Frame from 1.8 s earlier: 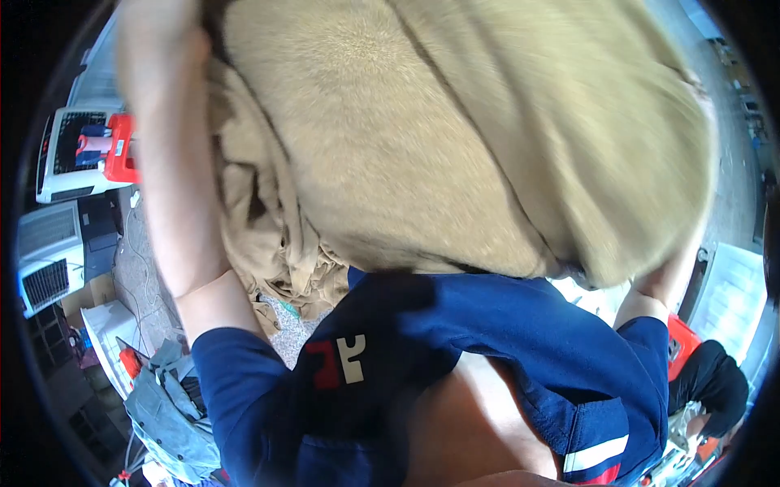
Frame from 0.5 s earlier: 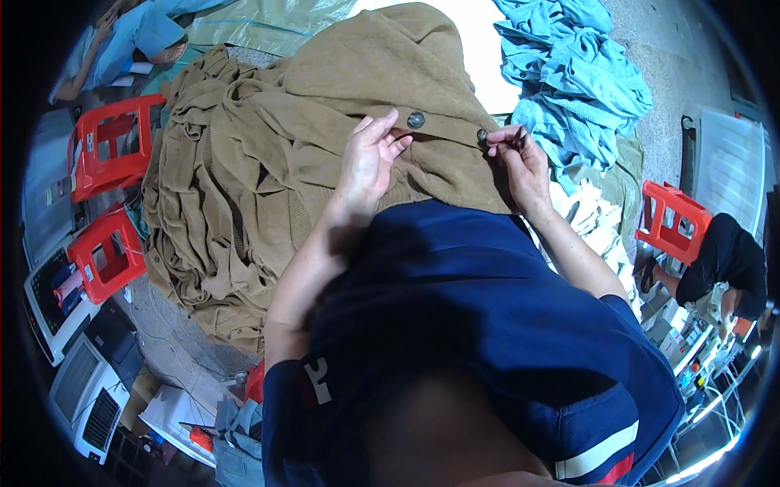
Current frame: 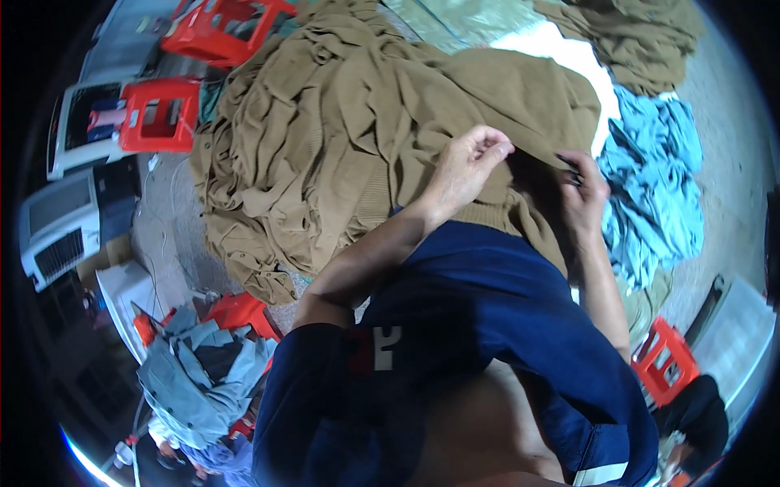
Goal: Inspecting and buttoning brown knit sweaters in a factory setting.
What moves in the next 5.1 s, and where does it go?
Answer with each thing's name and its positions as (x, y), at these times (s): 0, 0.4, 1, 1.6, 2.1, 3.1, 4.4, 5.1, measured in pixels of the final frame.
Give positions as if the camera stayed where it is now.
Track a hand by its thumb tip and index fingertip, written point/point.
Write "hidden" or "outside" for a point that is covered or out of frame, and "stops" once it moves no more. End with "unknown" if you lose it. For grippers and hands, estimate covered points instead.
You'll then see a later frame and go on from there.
brown knit cardigan: (500, 128) (505, 139) (466, 134) (499, 139) (470, 139) (490, 141) (465, 132) (476, 119)
black thread snips: (573, 174) (704, 210) (714, 223) (709, 223) (490, 166) (591, 204) (516, 218) (513, 221)
left hand: (495, 141)/(496, 138) (347, 101)/(328, 93) (258, 67)/(261, 63) (371, 130)/(365, 119) (421, 144)/(446, 129) (426, 159)/(415, 152) (476, 233)/(465, 223) (487, 170)/(486, 161)
right hand: (563, 175)/(563, 156) (689, 191)/(691, 181) (704, 206)/(703, 195) (694, 200)/(695, 190) (502, 179)/(483, 170) (581, 208)/(570, 184) (520, 216)/(502, 208) (501, 188)/(497, 178)

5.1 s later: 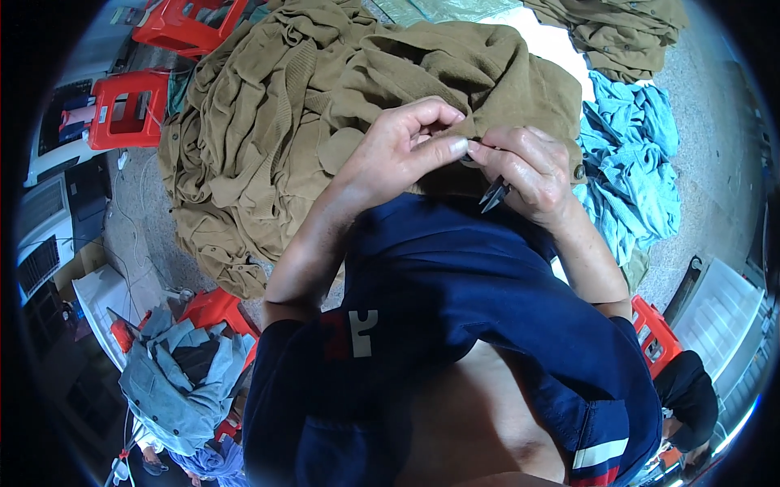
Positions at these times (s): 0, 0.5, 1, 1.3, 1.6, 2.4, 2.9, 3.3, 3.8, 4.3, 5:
brown knit cardigan: (457, 91) (461, 85) (463, 88) (464, 86) (457, 106) (461, 86) (456, 88) (457, 87) (450, 101) (460, 97) (462, 77)
black thread snips: (495, 195) (466, 157) (471, 144) (460, 145) (512, 153) (469, 201) (454, 166) (477, 153) (500, 155) (556, 148) (465, 169)
left hand: (468, 143)/(466, 135) (447, 153)/(453, 130) (442, 147)/(429, 130) (438, 130)/(434, 118) (351, 149)/(354, 138) (446, 168)/(441, 140) (434, 166)/(432, 141) (432, 161)/(421, 147) (350, 151)/(350, 140) (391, 145)/(404, 135) (449, 167)/(442, 143)
right hand: (482, 162)/(478, 151) (454, 149)/(449, 117) (456, 142)/(469, 132) (469, 137)/(465, 115) (524, 163)/(518, 143) (457, 170)/(468, 166) (451, 156)/(454, 146) (461, 156)/(469, 145) (513, 160)/(507, 143) (531, 141)/(525, 120) (437, 158)/(449, 123)

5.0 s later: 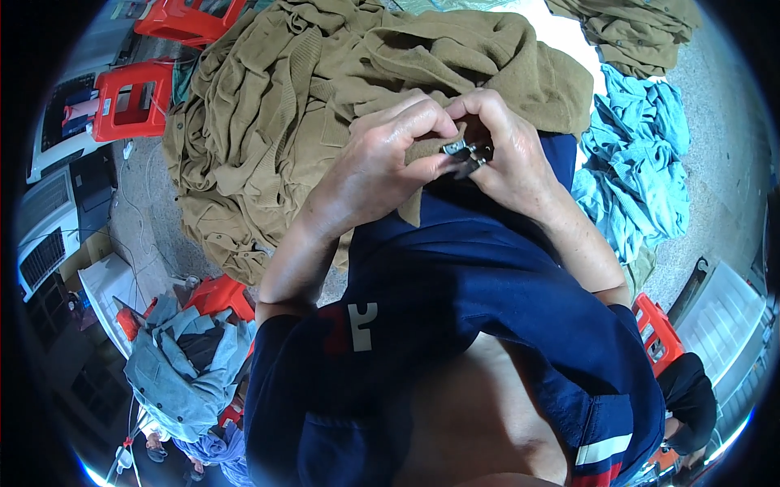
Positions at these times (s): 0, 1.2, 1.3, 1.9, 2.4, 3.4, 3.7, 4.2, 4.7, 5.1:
brown knit cardigan: (469, 67) (460, 93) (461, 95) (457, 103) (458, 96) (457, 71) (461, 61) (469, 67) (469, 69) (456, 78)
black thread snips: (470, 162) (501, 200) (502, 199) (542, 200) (571, 177) (500, 199) (487, 165) (453, 167) (420, 151) hidden
left hand: (454, 160)/(447, 135) (405, 168)/(417, 158) (399, 173)/(410, 164) (405, 194)/(413, 173) (359, 183)/(353, 183) (450, 132)/(448, 117) (441, 161)/(439, 136) (398, 162)/(441, 141) (396, 125)/(400, 122) (333, 101)/(331, 103)
right hand: (442, 150)/(454, 115) (496, 166)/(497, 156) (502, 169)/(503, 157) (538, 183)/(539, 170) (549, 157)/(555, 147) (463, 154)/(484, 151) (444, 153)/(454, 120) (440, 144)/(426, 98) (417, 143)/(432, 129) (448, 138)/(440, 122)

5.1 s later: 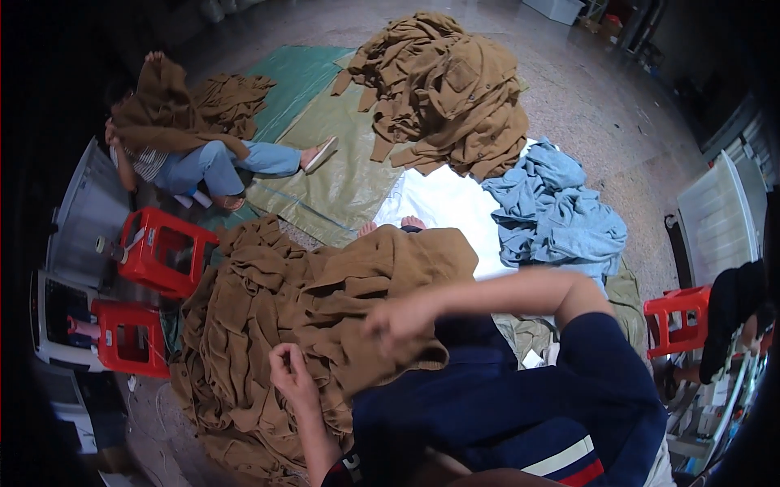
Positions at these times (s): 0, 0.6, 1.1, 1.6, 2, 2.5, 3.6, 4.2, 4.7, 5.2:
brown knit cardigan: (378, 286) (407, 132) stops
black thread snips: hidden hidden hidden (562, 173) (484, 237) (315, 357) (333, 333) (403, 232) (403, 280) hidden
brown knit cardigan: hidden (283, 380) (298, 383) (305, 403) (264, 446) (282, 434) (316, 365) (273, 403) (255, 380) (292, 391)
left hand: (295, 349)/(294, 350) (300, 339)/(297, 337) (312, 434)/(311, 437) (315, 452)/(314, 448) (295, 400)/(290, 399) (356, 382)/(347, 376) (379, 418)/(372, 418) (283, 418)/(259, 425) (316, 343)/(308, 326) (425, 362)/(404, 331)
right hand: (379, 345)/(372, 334) (193, 169)/(188, 164) (473, 164)/(471, 166) (544, 179)/(542, 180) (426, 219)/(421, 215) (328, 373)/(320, 368) (335, 348)/(335, 346) (398, 247)/(392, 248) (393, 289)/(388, 293) (442, 255)/(430, 252)

